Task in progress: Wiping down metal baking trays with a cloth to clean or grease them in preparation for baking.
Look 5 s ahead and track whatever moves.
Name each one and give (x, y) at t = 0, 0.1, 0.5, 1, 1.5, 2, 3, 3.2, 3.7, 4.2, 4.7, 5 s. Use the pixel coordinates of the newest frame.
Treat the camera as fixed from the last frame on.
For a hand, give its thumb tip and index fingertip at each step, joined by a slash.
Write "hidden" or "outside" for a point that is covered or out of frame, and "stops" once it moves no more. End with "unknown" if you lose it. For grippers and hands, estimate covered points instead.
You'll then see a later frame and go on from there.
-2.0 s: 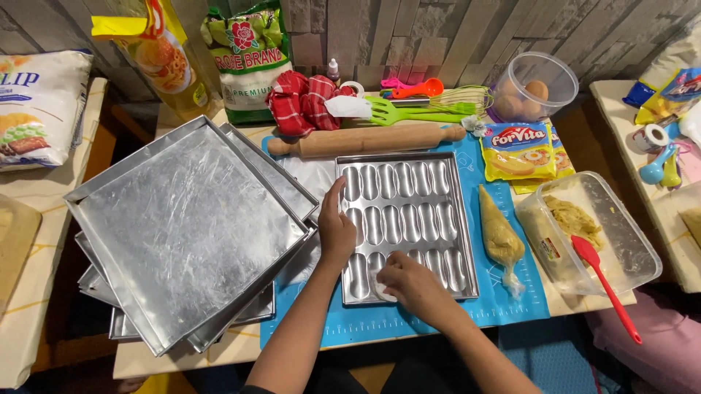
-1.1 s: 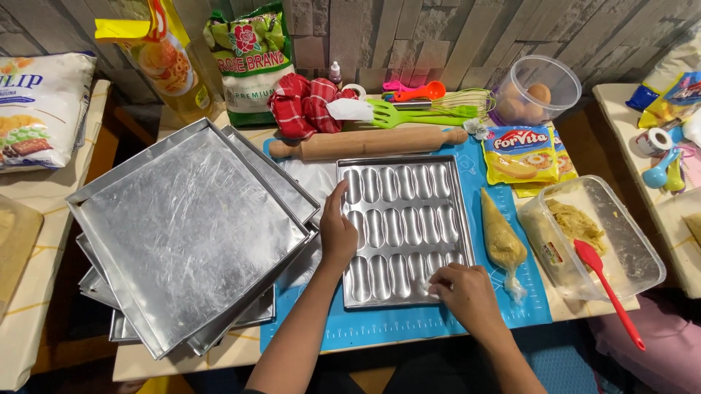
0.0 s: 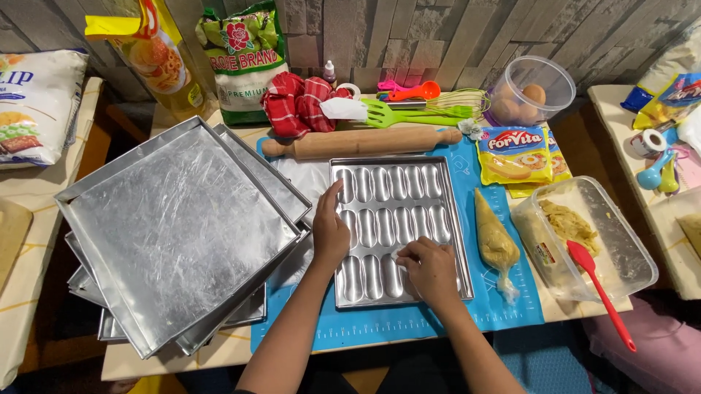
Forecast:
white wiping tissue: (400, 260) (399, 260) (410, 294) (388, 253) (410, 277) (412, 254) (423, 246) (423, 273) (445, 251) (451, 278) (423, 288) (378, 294)
right hand: (402, 259)/(400, 257) (404, 259)/(401, 258) (412, 294)/(409, 293) (393, 254)/(389, 252) (418, 275)/(412, 277) (420, 259)/(417, 256) (430, 249)/(422, 247) (431, 276)/(425, 275) (457, 258)/(450, 256) (462, 277)/(458, 288) (435, 286)/(430, 296) (396, 293)/(385, 302)

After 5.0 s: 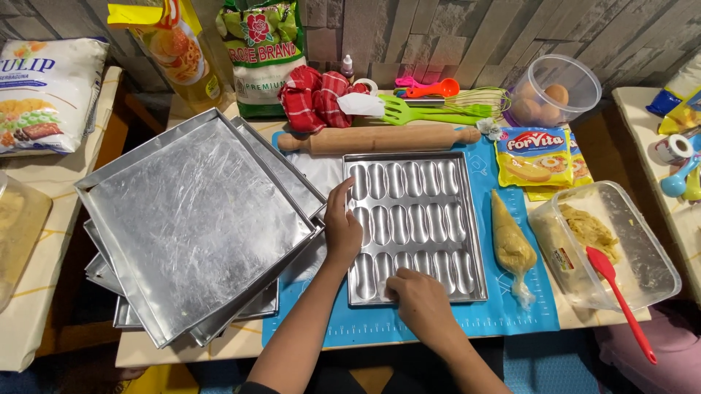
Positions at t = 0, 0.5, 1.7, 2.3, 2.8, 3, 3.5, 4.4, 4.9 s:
white wiping tissue: (390, 293) (355, 287) (346, 194) (345, 163) hidden hidden hidden (456, 200) (468, 260)
left hand: (346, 217)/(355, 180) (345, 218)/(351, 178) (341, 203)/(337, 176) (344, 209)/(339, 174) stops
right hand: (408, 293)/(397, 302) (362, 289)/(359, 287) (352, 203)/(350, 194) (348, 160)/(350, 157) (349, 175)/(345, 168) (355, 177)/(349, 164) (418, 169)/(410, 162) (463, 214)/(455, 207) (478, 271)/(472, 270)

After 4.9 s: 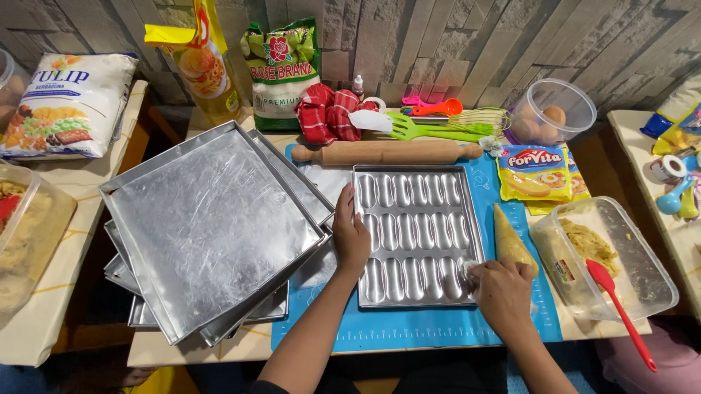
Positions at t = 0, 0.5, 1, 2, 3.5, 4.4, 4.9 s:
white wiping tissue: (471, 270) (461, 290) (426, 257) (375, 267) (518, 136) hidden hidden
right hand: (480, 281)/(475, 280) (471, 293)/(465, 293) (424, 255)/(423, 253) (387, 262)/(378, 269) (520, 138)/(523, 134) (493, 145)/(493, 133) (475, 166)/(479, 157)

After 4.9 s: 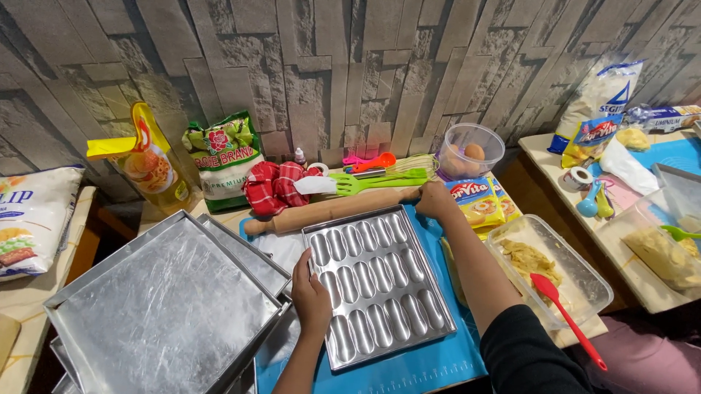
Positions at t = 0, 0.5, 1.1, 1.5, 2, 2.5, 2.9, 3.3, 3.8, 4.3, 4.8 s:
white wiping tissue: hidden (443, 168) (439, 167) (474, 166) (513, 202) (548, 294) (525, 337) (579, 362) (558, 344) (544, 388) hidden
red silicone spatula: (565, 314) (565, 314) (565, 314) (565, 314) (565, 314) (565, 314) (565, 314) (565, 314) (548, 313) (544, 306) (544, 306)
left hand: (311, 277)/(309, 250) (312, 278)/(310, 250) (313, 280)/(316, 252) (324, 273)/(327, 250) (335, 271)/(336, 265) (337, 273)/(342, 277) (330, 272)/(337, 270) (334, 274)/(340, 270) (331, 271)/(337, 268) (331, 271)/(337, 268) (318, 276)/(325, 252)
right hand: (415, 208)/(417, 199) (449, 170)/(440, 163) (439, 170)/(437, 168) (479, 165)/(465, 161) (517, 199)/(510, 189) (551, 294)/(552, 286) (520, 339)/(517, 334) (585, 359)/(580, 349) (540, 327)/(547, 328) (547, 380)/(553, 380) outside/(512, 379)

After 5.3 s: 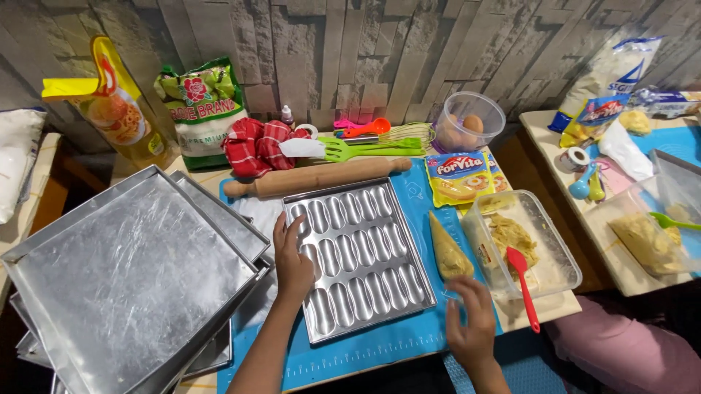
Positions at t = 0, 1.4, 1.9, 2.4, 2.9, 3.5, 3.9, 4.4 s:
metal baking tray with oval molds: (357, 258) (359, 274) (358, 275) (358, 276) (360, 271) (370, 277) (370, 278) (371, 283)
piping bag of dough: (450, 254) (450, 254) (450, 254) (450, 254) (450, 254) (443, 246) (442, 233) (385, 209)
left hand: (295, 258)/(306, 218) (305, 276)/(312, 231) (306, 271)/(311, 230) (301, 263)/(310, 223) (300, 264)/(307, 223) (299, 277)/(294, 232) (290, 268)/(293, 228) (313, 235)/(320, 211)
right hand: (453, 298)/(446, 287) (422, 232)/(427, 228) (427, 219)/(426, 223) (485, 391)/(480, 393) (459, 346)/(439, 319) (439, 261)/(450, 230) (437, 251)/(450, 219) (395, 204)/(385, 183)

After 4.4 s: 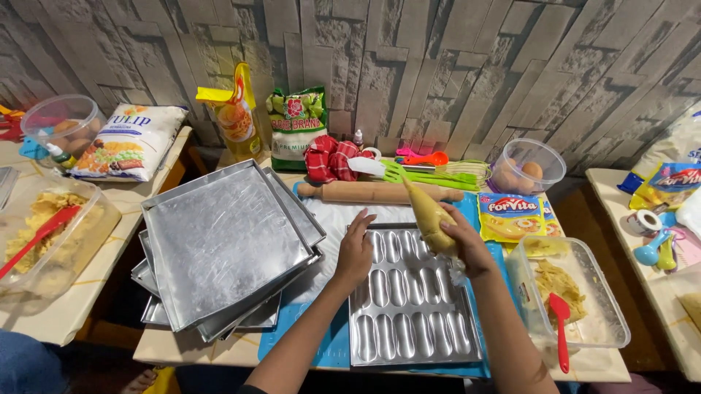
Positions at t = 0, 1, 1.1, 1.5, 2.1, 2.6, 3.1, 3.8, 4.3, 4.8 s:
piping bag of dough: (433, 222) (403, 214) (401, 212) (403, 211) (399, 214) (391, 208) (398, 208) (397, 209) (391, 208) (401, 201)
left hand: (366, 236)/(375, 217) (384, 208)/(378, 204) (387, 207)/(381, 204) (401, 220)/(398, 208) (375, 208)/(389, 197) (396, 219)/(392, 206) (381, 211)/(395, 205) (384, 212)/(388, 211) (395, 216)/(383, 207) (380, 210)/(388, 203)
right hand: (442, 222)/(436, 203) (409, 246)/(406, 205) (404, 247)/(402, 207) (421, 234)/(409, 211) (408, 236)/(405, 216) (403, 232)/(398, 218) (411, 232)/(411, 209) (415, 237)/(410, 206) (416, 243)/(416, 203) (447, 206)/(434, 197)

